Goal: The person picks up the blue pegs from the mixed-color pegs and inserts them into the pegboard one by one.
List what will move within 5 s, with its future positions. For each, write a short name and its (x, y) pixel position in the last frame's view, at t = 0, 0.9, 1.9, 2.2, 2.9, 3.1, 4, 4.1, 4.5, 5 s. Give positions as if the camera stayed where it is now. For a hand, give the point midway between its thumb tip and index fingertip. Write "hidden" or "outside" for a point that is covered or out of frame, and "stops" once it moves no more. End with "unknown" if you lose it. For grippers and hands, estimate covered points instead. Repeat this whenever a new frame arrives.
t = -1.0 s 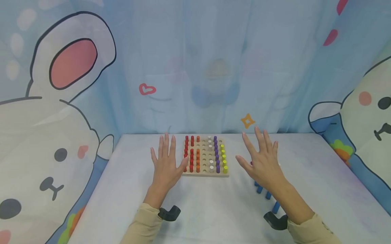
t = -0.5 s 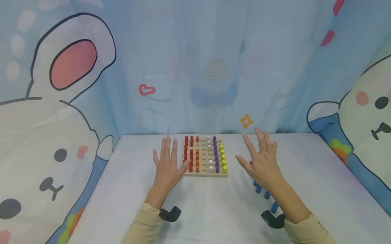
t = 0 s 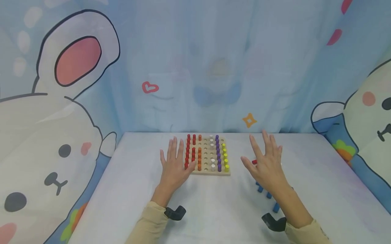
left hand: (200, 150) (201, 155) (199, 159) (200, 159) unknown
right hand: (255, 146) (260, 148) (267, 147) (275, 146) (291, 144) (297, 145) (287, 164) (287, 166) (294, 179) (295, 186)

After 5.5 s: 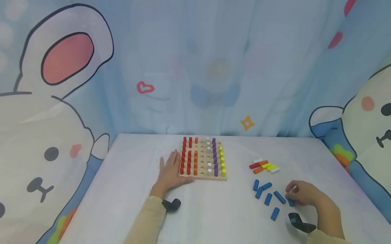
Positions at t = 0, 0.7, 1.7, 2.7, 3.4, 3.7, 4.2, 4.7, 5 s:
blue peg: (291, 202) (291, 197) (260, 172) (224, 145) (208, 139) (207, 139) (204, 141) (202, 143) (201, 143)
right hand: (293, 191) (296, 187) (267, 165) (235, 143) (219, 137) (217, 137) (214, 140) (210, 141) (211, 141)

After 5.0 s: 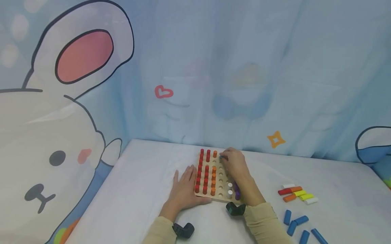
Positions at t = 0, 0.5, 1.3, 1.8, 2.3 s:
right hand: (232, 155) (232, 154) (234, 154) (238, 153) (249, 150)

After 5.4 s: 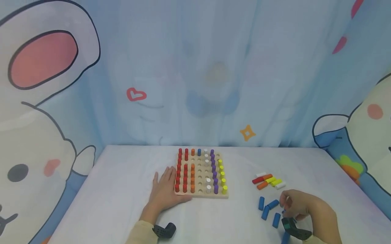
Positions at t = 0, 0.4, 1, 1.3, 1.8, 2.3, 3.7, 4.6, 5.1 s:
blue peg: (284, 213) (284, 213) (287, 214) (286, 212) (285, 209) (284, 204) (262, 184) (252, 169) (239, 152)
right hand: (288, 207) (288, 206) (287, 204) (287, 203) (286, 200) (286, 197) (269, 179) (259, 167) (249, 150)

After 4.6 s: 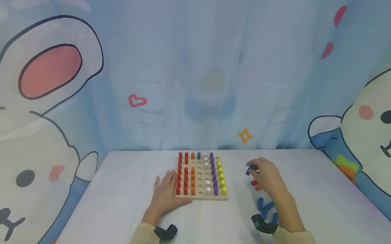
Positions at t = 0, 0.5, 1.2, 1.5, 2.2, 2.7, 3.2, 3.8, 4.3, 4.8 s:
blue peg: (250, 170) (237, 154) (213, 150) (211, 152) (204, 159) (200, 160) stops
right hand: (257, 168) (247, 152) (223, 147) (220, 151) (214, 156) (211, 158) (209, 160) stops

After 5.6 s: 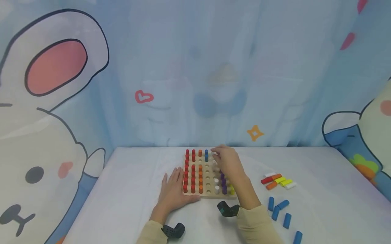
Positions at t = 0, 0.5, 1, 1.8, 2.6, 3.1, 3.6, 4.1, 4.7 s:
blue peg: (271, 204) (271, 204) (271, 204) (271, 204) (269, 201) (267, 197) (263, 195) (256, 191) (249, 185)
right hand: (222, 152) (248, 160) (262, 168) (277, 197) (274, 201) (272, 199) (269, 196) (264, 191) (256, 185)

